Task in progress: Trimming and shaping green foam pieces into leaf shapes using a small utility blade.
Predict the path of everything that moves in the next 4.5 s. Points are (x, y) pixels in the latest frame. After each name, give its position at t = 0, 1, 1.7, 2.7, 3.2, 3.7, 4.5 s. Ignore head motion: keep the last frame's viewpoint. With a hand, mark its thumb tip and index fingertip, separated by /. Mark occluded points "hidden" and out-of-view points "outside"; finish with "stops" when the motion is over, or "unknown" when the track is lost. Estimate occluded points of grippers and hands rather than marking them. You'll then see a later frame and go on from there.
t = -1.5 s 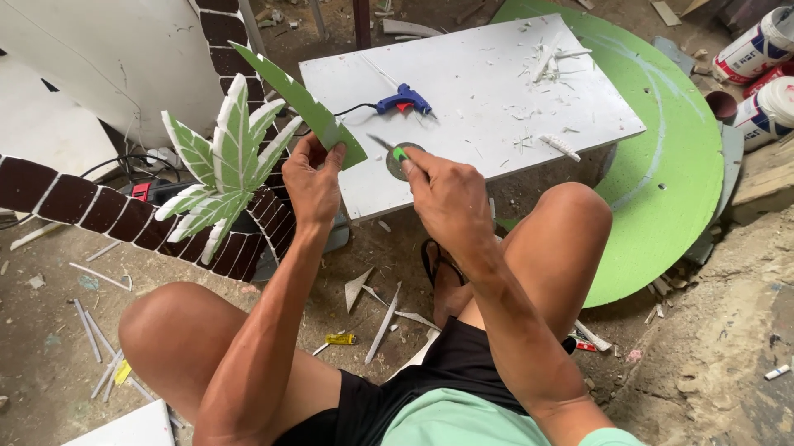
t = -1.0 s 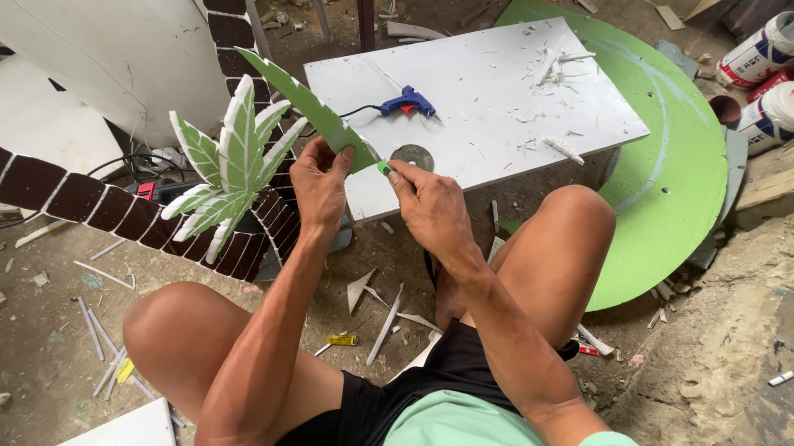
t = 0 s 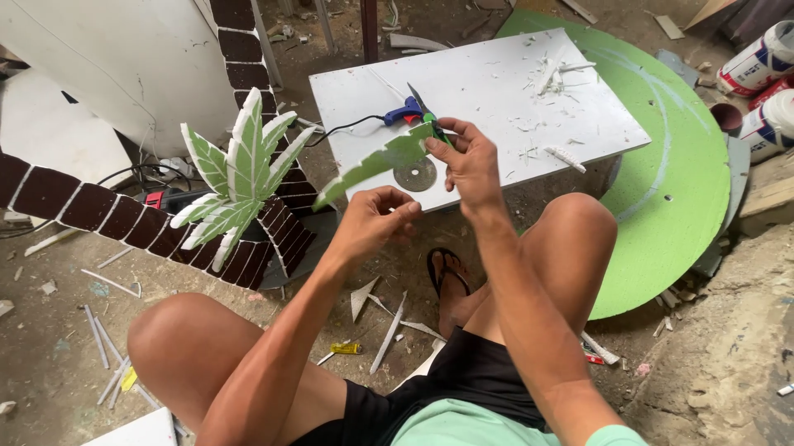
green foam leaf piece: (378, 161) (366, 121) (372, 106) (384, 120) (385, 126) (410, 146) (382, 135)
green-handled utility knife: (428, 118) (375, 158) (368, 160) (373, 156) (368, 154) (458, 104) (407, 139)
left hand: (417, 205)/(412, 206) (340, 155)/(327, 146) (339, 150)/(329, 137) (350, 155)/(344, 143) (352, 158)/(346, 147) (384, 185)/(375, 175) (359, 157)/(353, 151)
right hand: (428, 137)/(440, 125) (388, 173)/(377, 152) (383, 176)/(371, 158) (389, 176)/(383, 156) (388, 169)/(384, 155) (430, 123)/(464, 104) (412, 156)/(413, 140)

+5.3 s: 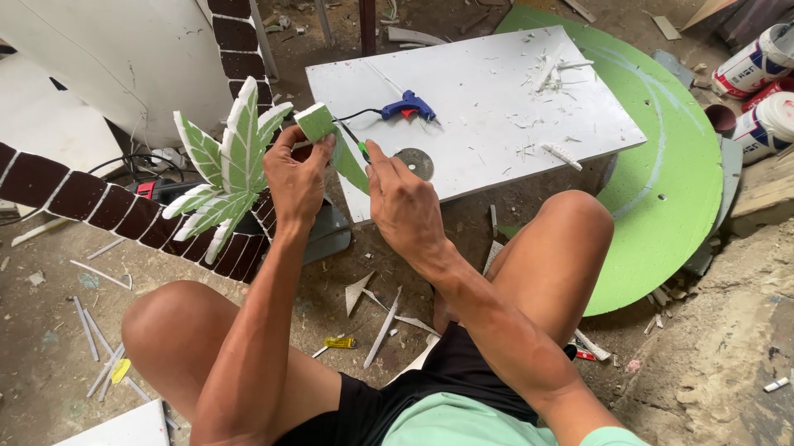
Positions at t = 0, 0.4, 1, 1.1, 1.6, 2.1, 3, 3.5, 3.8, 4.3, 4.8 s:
green foam leaf piece: (340, 152) (340, 152) (337, 152) (336, 151) (338, 137) (337, 126) (315, 118) (310, 116) (284, 106) (295, 118) (396, 164)
green-handled utility knife: (362, 149) (354, 151) (352, 160) hidden hidden hidden hidden (368, 187) (380, 207) (411, 175) (434, 112)
left hand: (332, 135)/(322, 127) (332, 135)/(323, 126) (327, 134)/(318, 124) (328, 133)/(319, 124) (337, 128)/(324, 125) (354, 145)/(346, 140) (332, 135)/(329, 131) (325, 132)/(322, 125) (299, 121)/(296, 113) (308, 126)/(293, 113) (410, 215)/(400, 214)
right hand: (370, 166)/(368, 141) (364, 165)/(358, 141) (367, 185)/(357, 156) (366, 184)/(357, 155) (369, 184)/(364, 150) (371, 175)/(364, 140) (380, 208)/(370, 178) (381, 209)/(368, 180) (396, 232)/(382, 204) (405, 187)/(409, 170) (420, 127)/(438, 112)

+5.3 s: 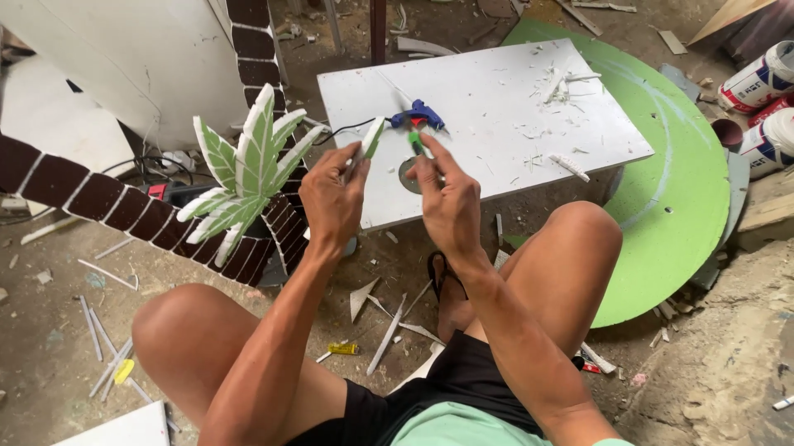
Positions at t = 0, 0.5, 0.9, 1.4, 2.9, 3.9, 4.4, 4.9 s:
green-handled utility knife: (416, 141) (390, 153) (390, 167) (387, 157) (398, 160) (407, 176) (388, 166) (389, 157)
right hand: (418, 159)/(418, 138) (399, 166)/(394, 149) (400, 180)/(394, 163) (396, 176)/(389, 153) (404, 175)/(402, 156) (419, 191)/(414, 171) (398, 183)/(390, 162) (398, 181)/(391, 156)

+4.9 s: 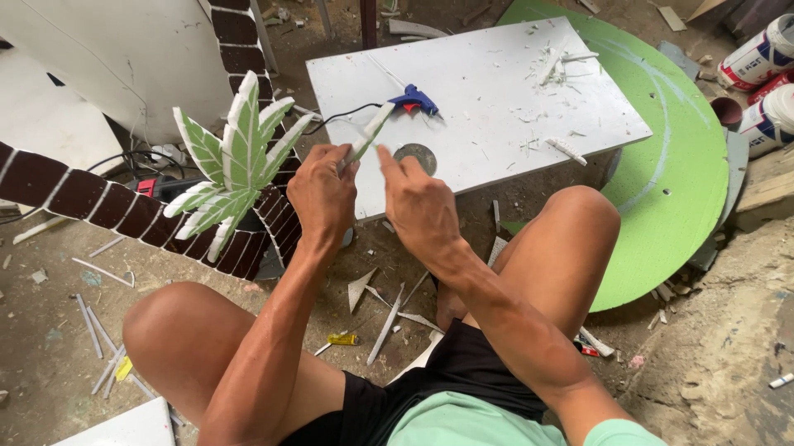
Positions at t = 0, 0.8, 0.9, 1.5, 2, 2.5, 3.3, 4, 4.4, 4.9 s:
green foam leaf piece: (363, 140) (366, 125) (360, 122) (366, 129) (367, 127) (372, 130) (381, 122) (386, 119) (375, 116) (382, 122)
green-handled utility knife: (377, 145) (392, 140) (382, 147) (370, 152) (372, 149) (372, 150) (397, 133) (367, 152) (381, 153) (366, 154)
right hand: (388, 169)/(380, 144) (397, 154)/(398, 133) (387, 162)/(384, 143) (382, 162)/(373, 149) (383, 169)/(375, 148) (386, 170)/(378, 148) (401, 149)/(403, 128) (378, 159)/(371, 148) (396, 168)/(389, 150) (375, 170)/(369, 156)

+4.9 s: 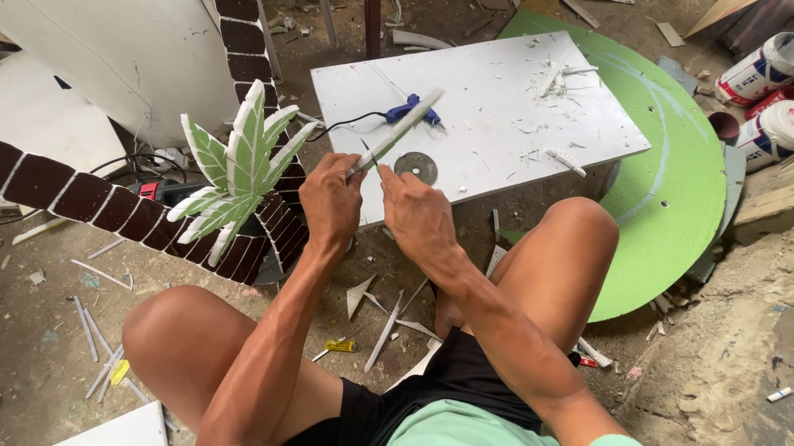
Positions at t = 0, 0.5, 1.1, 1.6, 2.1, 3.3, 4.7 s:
green foam leaf piece: (393, 134) (354, 123) (356, 133) (355, 175) (363, 161) (307, 168) (368, 178)
green-handled utility knife: (377, 165) (450, 139) (413, 162) (415, 184) (413, 192) (460, 187) (374, 122)
left hand: (362, 171)/(359, 158) (361, 164)/(351, 145) (376, 176)/(369, 165) (299, 128)/(292, 119) (348, 156)/(369, 145) (285, 164)/(297, 156) (352, 170)/(359, 156)
right hand: (386, 181)/(380, 167) (438, 153)/(433, 154) (391, 178)/(402, 175) (401, 203)/(408, 195) (394, 205)/(400, 205) (467, 192)/(462, 187) (383, 144)/(378, 117)

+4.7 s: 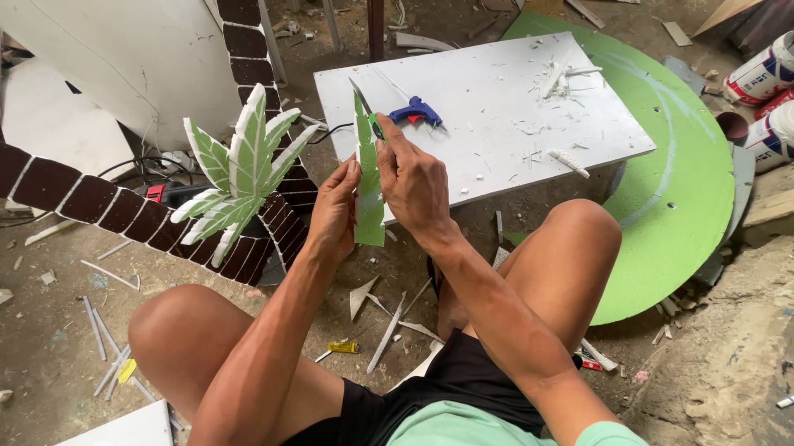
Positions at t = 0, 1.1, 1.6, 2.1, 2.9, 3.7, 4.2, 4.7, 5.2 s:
green foam leaf piece: (368, 176) (400, 180) (422, 175) (430, 206) (393, 198) (386, 186) stops
green-handled utility knife: (373, 120) (526, 200) hidden hidden (443, 203) (468, 203) (418, 240) (417, 233) (404, 233)
white rectangular work table: (483, 124) (483, 116) (490, 136) (491, 160) (488, 167) stops
dark round abrasive disc: (420, 172) (420, 172) (420, 172) (420, 172) (421, 217) (416, 226) (396, 218) (385, 211) (391, 210)
left hand: (352, 168)/(359, 155) (360, 187)/(371, 186) (382, 186)/(393, 185) (394, 212)/(403, 212) (385, 195)/(370, 187) (380, 199)/(409, 189) (360, 194)/(391, 189) (351, 184)/(381, 181) (357, 192)/(392, 177)
right hand: (382, 142)/(377, 115) (518, 172)/(505, 196) (497, 183)/(493, 201) (508, 199)/(504, 226) (424, 218)/(445, 218) (469, 208)/(468, 199) (424, 254)/(401, 225) (431, 248)/(417, 237) (401, 226)/(407, 247)

